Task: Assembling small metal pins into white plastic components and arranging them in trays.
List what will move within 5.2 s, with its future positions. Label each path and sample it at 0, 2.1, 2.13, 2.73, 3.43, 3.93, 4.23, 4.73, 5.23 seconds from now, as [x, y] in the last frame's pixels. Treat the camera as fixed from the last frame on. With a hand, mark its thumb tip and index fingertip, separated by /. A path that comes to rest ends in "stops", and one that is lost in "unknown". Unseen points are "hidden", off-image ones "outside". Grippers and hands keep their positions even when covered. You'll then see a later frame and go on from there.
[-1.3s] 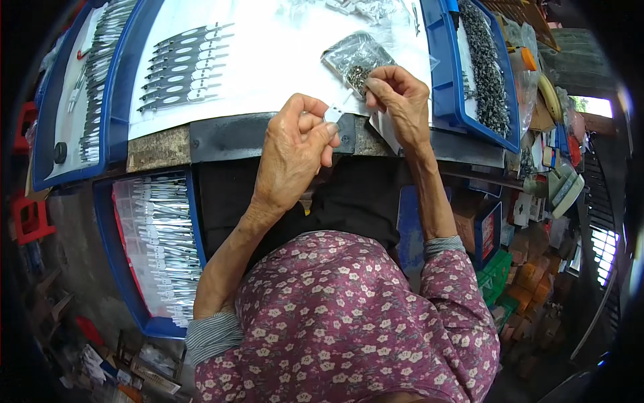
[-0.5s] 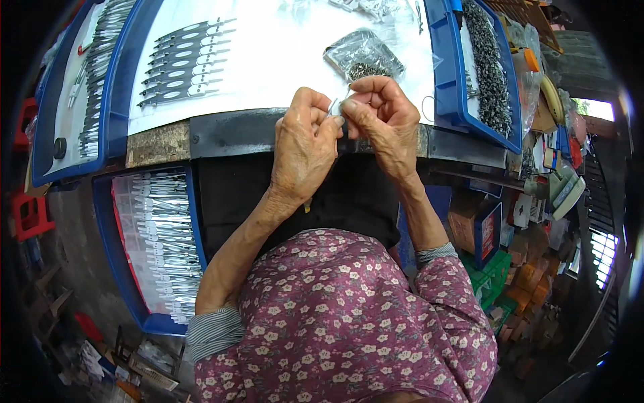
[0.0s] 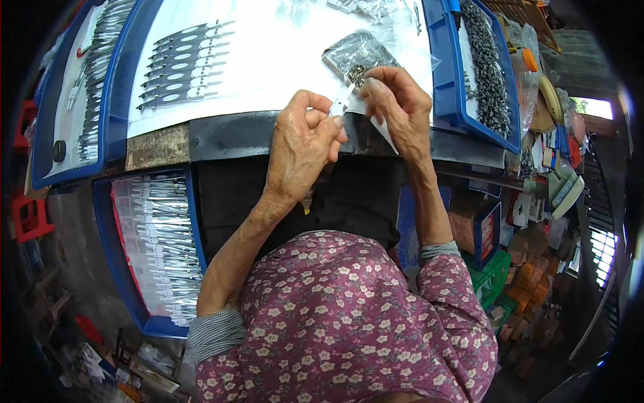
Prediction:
assembled metal compass with white plastic head: [336, 111] [333, 111] [332, 111] [341, 112] [341, 125] [345, 123] [338, 151] [328, 148] [298, 123]
left hand: [340, 119]/[331, 114] [333, 119]/[327, 113] [335, 118]/[328, 112] [337, 120]/[334, 110] [344, 132]/[338, 126] [347, 123]/[337, 129] [352, 126]/[343, 133] [345, 120]/[338, 131] [314, 117]/[308, 119]
right hand: [369, 85]/[363, 75] [349, 110]/[347, 89] [349, 110]/[347, 89] [350, 113]/[352, 85] [354, 108]/[344, 107] [354, 110]/[344, 111] [365, 111]/[350, 117] [356, 111]/[344, 111] [326, 124]/[313, 109]

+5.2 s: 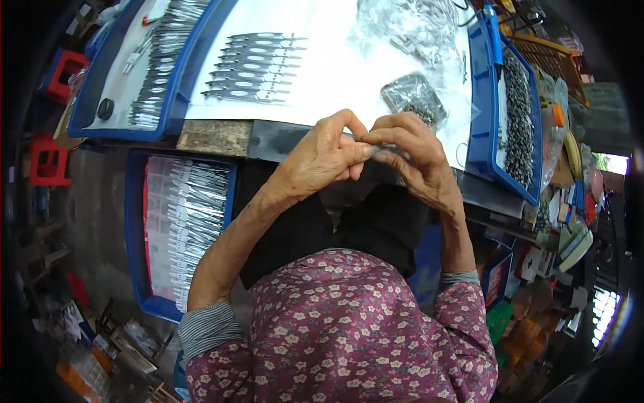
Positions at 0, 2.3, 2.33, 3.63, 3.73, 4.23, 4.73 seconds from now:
assembled metal compass with white plastic head: [364, 146] [263, 30] [262, 30] [270, 28] stops
left hand: [372, 144]/[366, 144] [328, 120]/[326, 108] [328, 120]/[326, 108] [143, 108]/[147, 98] [142, 105]/[148, 96] [131, 109]/[129, 102] [107, 98]/[108, 95]
right hand: [381, 152]/[373, 137] [312, 37]/[306, 34] [312, 38]/[306, 34] [414, 114]/[419, 113] [423, 127]/[426, 125] [491, 141]/[492, 135] [499, 133]/[498, 118]

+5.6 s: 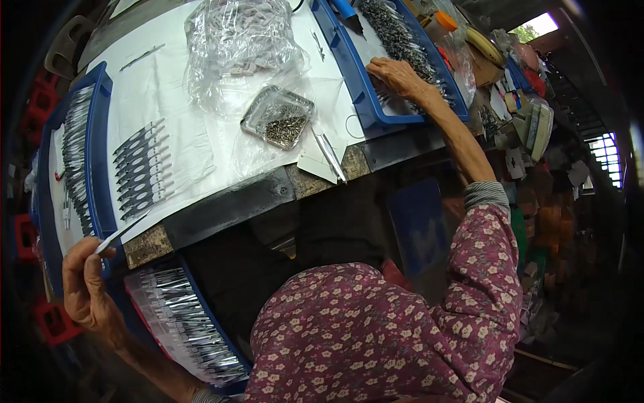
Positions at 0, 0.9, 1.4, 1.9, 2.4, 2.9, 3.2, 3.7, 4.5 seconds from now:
flat pointed metal compass leg: [119, 233] [205, 229] [236, 201] [235, 214] [243, 218] [247, 220] [248, 224] [252, 237] [254, 200]
metal compass leg with screw clamp: hidden [381, 53] [252, 183] [251, 203] [251, 214] [254, 216] [253, 224] [256, 238] [258, 200]
left hand: [89, 258]/[89, 243] [186, 229]/[165, 205] [233, 189]/[206, 164] [227, 190]/[229, 187] [234, 192]/[237, 192] [236, 192]/[239, 193] [235, 197]/[239, 196] [246, 207]/[254, 203] [258, 215]/[258, 202]
right hand: [376, 80]/[371, 73] [374, 54]/[373, 49] [251, 206]/[239, 182] [242, 220]/[233, 172] [239, 218]/[232, 173] [241, 218]/[233, 174] [244, 212]/[232, 179] [251, 196]/[242, 193] [260, 169]/[253, 166]

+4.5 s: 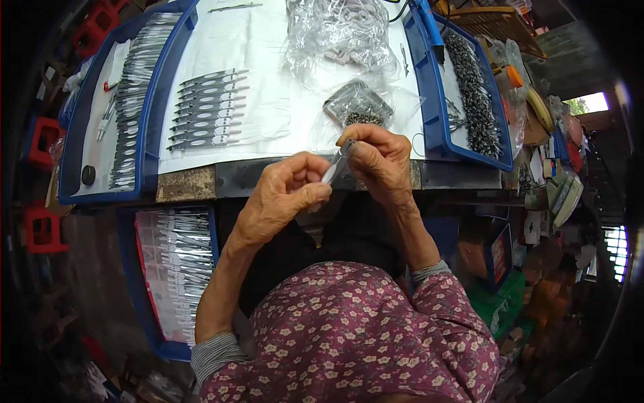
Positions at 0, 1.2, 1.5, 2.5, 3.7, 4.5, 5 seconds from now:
flat pointed metal compass leg: [330, 174] [295, 168] [295, 170] [297, 172] [315, 215] [307, 218] [316, 226]
metal compass leg with screw clamp: [334, 175] [299, 169] [299, 171] [299, 175] [316, 217] [308, 220] hidden
white plastic compass head: hidden hidden hidden [330, 160] [330, 211] [324, 215] [326, 224]
left hand: [332, 189]/[330, 178] [312, 162]/[309, 158] [315, 166]/[311, 159] [308, 177]/[300, 166] [316, 219]/[317, 211] [317, 225]/[310, 215] [322, 229]/[314, 221]
right hand: [350, 147]/[338, 144] [362, 68]/[363, 61] [355, 64]/[361, 55] [331, 172]/[321, 155] [333, 221]/[330, 205] [330, 223]/[324, 212] [333, 232]/[329, 220]

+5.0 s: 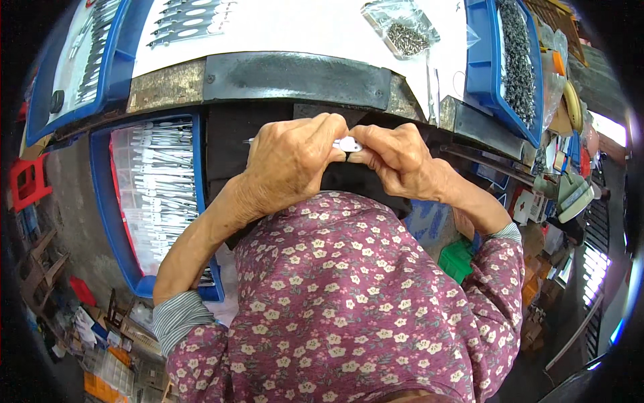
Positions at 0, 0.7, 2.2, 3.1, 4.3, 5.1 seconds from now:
flat pointed metal compass leg: [335, 145] hidden hidden [338, 117] [318, 109] hidden
white plastic compass head: [348, 145] [349, 159] [346, 131] [357, 117] [352, 91] [354, 74]
left hand: [341, 151]/[334, 139] [339, 158]/[336, 152] [330, 132]/[329, 126] [340, 121]/[339, 114] [346, 108]/[339, 96] [346, 87]/[344, 83]
right hand: [355, 157]/[352, 141] [353, 169]/[352, 152] [350, 141]/[347, 119] [417, 65]/[413, 55] [408, 42]/[409, 42] [376, 81]/[378, 84]

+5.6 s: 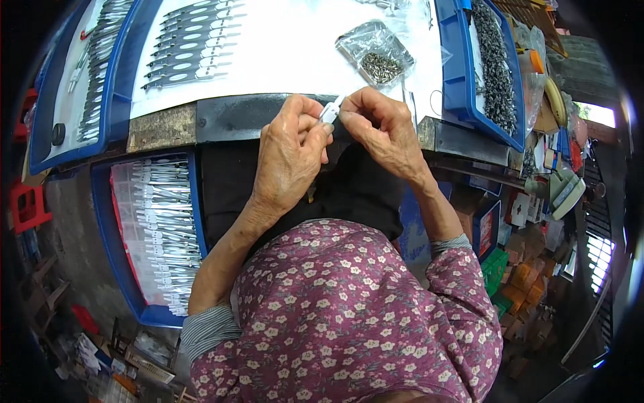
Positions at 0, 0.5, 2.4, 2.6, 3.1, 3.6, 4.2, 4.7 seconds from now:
white plastic compass head: [330, 112] [336, 115] [331, 127] [329, 125] [334, 121] [335, 119] [322, 120] [329, 119]
right hand: [346, 117]/[350, 120] [347, 119]/[345, 115] [381, 72]/[383, 69] [380, 70]/[382, 68] [385, 69]/[383, 73] [380, 74]/[377, 75] [336, 123]/[336, 116] [339, 124]/[342, 116]

